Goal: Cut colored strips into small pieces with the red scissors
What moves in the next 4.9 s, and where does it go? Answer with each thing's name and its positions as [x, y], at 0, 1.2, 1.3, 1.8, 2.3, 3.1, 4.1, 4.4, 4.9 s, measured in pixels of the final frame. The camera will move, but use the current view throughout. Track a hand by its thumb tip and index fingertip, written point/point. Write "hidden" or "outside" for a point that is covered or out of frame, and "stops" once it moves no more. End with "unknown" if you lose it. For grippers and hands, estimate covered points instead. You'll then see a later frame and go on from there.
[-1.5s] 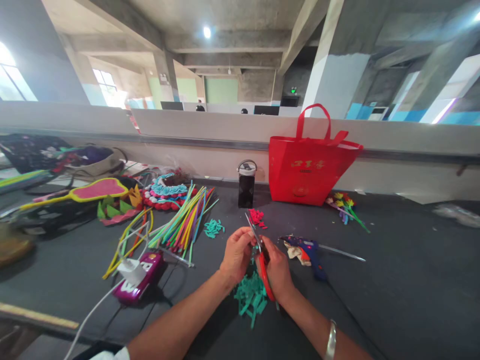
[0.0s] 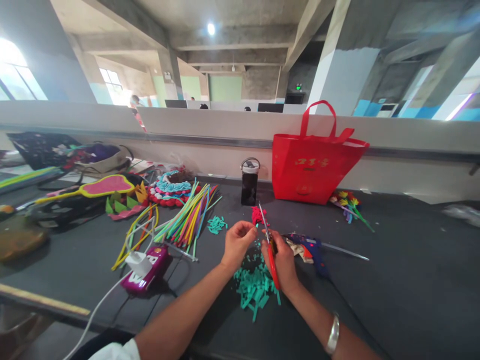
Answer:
red-handled scissors: [269, 245] [282, 241] [280, 241] [262, 245] [262, 247] [266, 246] [275, 238] [278, 237] [280, 236]
small teal strip piece: [257, 226] [265, 238] [262, 232] [250, 228] [252, 227] [251, 223] hidden hidden hidden
left hand: [257, 231]/[255, 231] [264, 243]/[263, 243] [262, 238]/[260, 238] [252, 225]/[250, 229] [254, 227]/[253, 230] [250, 225]/[249, 227] [255, 247]/[259, 247] [274, 273]/[279, 271] [270, 259]/[271, 261]
right hand: [265, 242]/[265, 232] [272, 238]/[271, 226] [272, 239]/[272, 226] [269, 249]/[263, 230] [268, 249]/[262, 233] [267, 244]/[263, 233] [272, 237]/[272, 229] [274, 236]/[274, 227] [275, 234]/[274, 227]

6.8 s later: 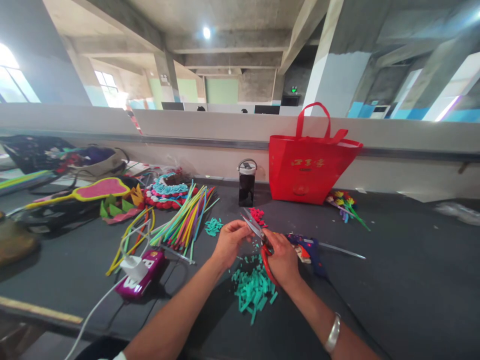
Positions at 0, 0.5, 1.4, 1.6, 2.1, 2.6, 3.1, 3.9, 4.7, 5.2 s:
red-handled scissors: [263, 244] [263, 244] [278, 239] [280, 239] [267, 244] [263, 247] [262, 246] [267, 244] [278, 240] [271, 243]
small teal strip piece: [252, 231] [251, 229] [263, 238] [263, 242] [252, 226] [251, 229] [251, 229] [249, 223] [261, 243] [253, 225]
left hand: [253, 229]/[251, 231] [251, 228]/[249, 229] [261, 243]/[262, 245] [260, 244]/[261, 245] [250, 227]/[250, 226] [252, 229]/[250, 228] [252, 228]/[251, 229] [251, 228]/[250, 227] [259, 241]/[260, 244] [253, 231]/[252, 230]

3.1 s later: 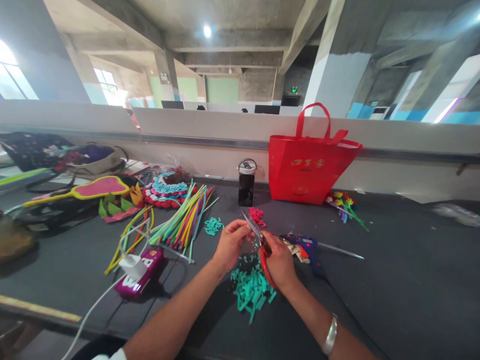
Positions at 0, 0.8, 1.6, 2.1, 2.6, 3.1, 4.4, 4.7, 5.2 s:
red-handled scissors: [261, 246] [266, 244] [277, 240] [270, 243] [261, 247] stops
small teal strip piece: [251, 229] [249, 223] [260, 242] [252, 225] stops
left hand: [252, 227]/[250, 228] [250, 228]/[249, 227] [258, 240]/[260, 244] [253, 231]/[251, 230] stops

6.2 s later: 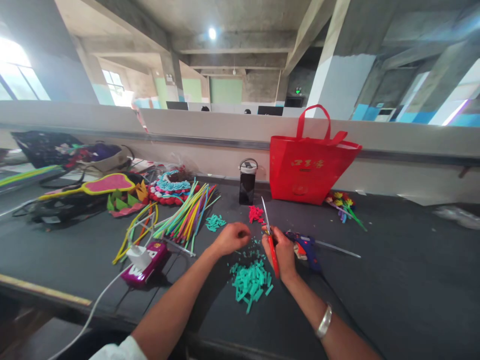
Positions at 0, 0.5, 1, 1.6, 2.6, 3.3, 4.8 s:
red-handled scissors: [270, 236] [271, 236] [271, 236] [276, 237] [266, 240] [259, 244] [275, 237]
small teal strip piece: hidden hidden [254, 226] [262, 234] [250, 219] [250, 224] [259, 239]
left hand: [246, 239]/[251, 239] [257, 274]/[267, 276] [253, 229]/[254, 228] [263, 238]/[261, 240] [251, 226]/[249, 224] [252, 227]/[250, 226] [256, 236]/[257, 235]
right hand: [267, 236]/[264, 229] [267, 236]/[265, 229] [265, 235]/[263, 228] [267, 234]/[267, 225] [262, 237]/[265, 224] [260, 244]/[258, 229] [267, 236]/[267, 225]

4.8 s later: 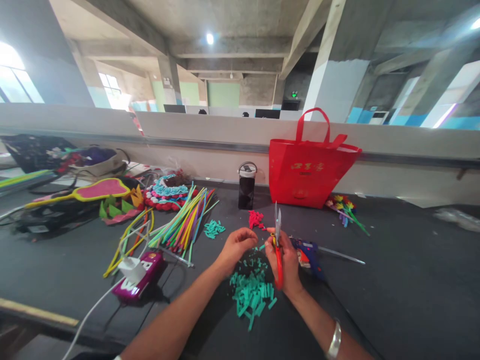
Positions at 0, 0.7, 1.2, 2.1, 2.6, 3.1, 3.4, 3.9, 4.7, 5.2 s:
red-handled scissors: [277, 245] [274, 246] [261, 252] [265, 248] [275, 246] [276, 245] [277, 245] [259, 254] stops
small teal strip piece: [261, 247] [256, 233] [249, 231] [250, 229] [260, 246] [261, 245] [262, 245] [249, 231] stops
left hand: [258, 244]/[259, 243] [257, 240]/[256, 241] [253, 234]/[251, 236] [251, 235]/[250, 237] [259, 252]/[259, 253] [261, 244]/[258, 244] [262, 249]/[260, 250] [249, 231]/[249, 235] [251, 234]/[250, 238] [254, 237]/[253, 239]
right hand: [269, 244]/[268, 232] [265, 243]/[266, 233] [261, 251]/[258, 237] [262, 247]/[259, 240] [264, 246]/[265, 234] unknown

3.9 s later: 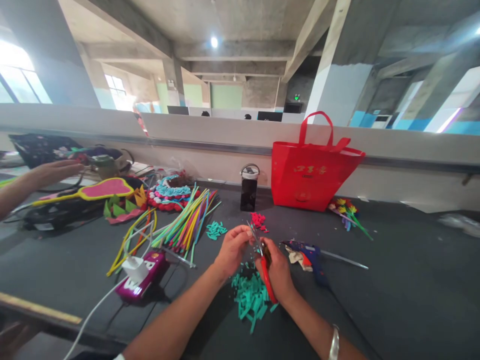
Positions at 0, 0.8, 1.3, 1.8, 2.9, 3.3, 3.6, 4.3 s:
red-handled scissors: [262, 256] [262, 256] [265, 256] [265, 255] [270, 252] [271, 249] [272, 246] [276, 242]
small teal strip piece: [252, 233] [254, 235] [256, 234] [252, 229] [257, 232] [237, 218] [222, 218] hidden
left hand: [252, 233]/[252, 237] [255, 235]/[253, 240] [257, 238]/[256, 241] [254, 234]/[253, 239] [257, 238]/[255, 238] [234, 225]/[235, 226] [220, 223]/[222, 221] [259, 258]/[262, 259]
right hand: [260, 258]/[259, 241] [262, 258]/[257, 245] [263, 257]/[257, 249] [264, 256]/[259, 244] [266, 251]/[262, 243] [266, 248]/[264, 241] [268, 247]/[268, 239] [273, 242]/[273, 238]

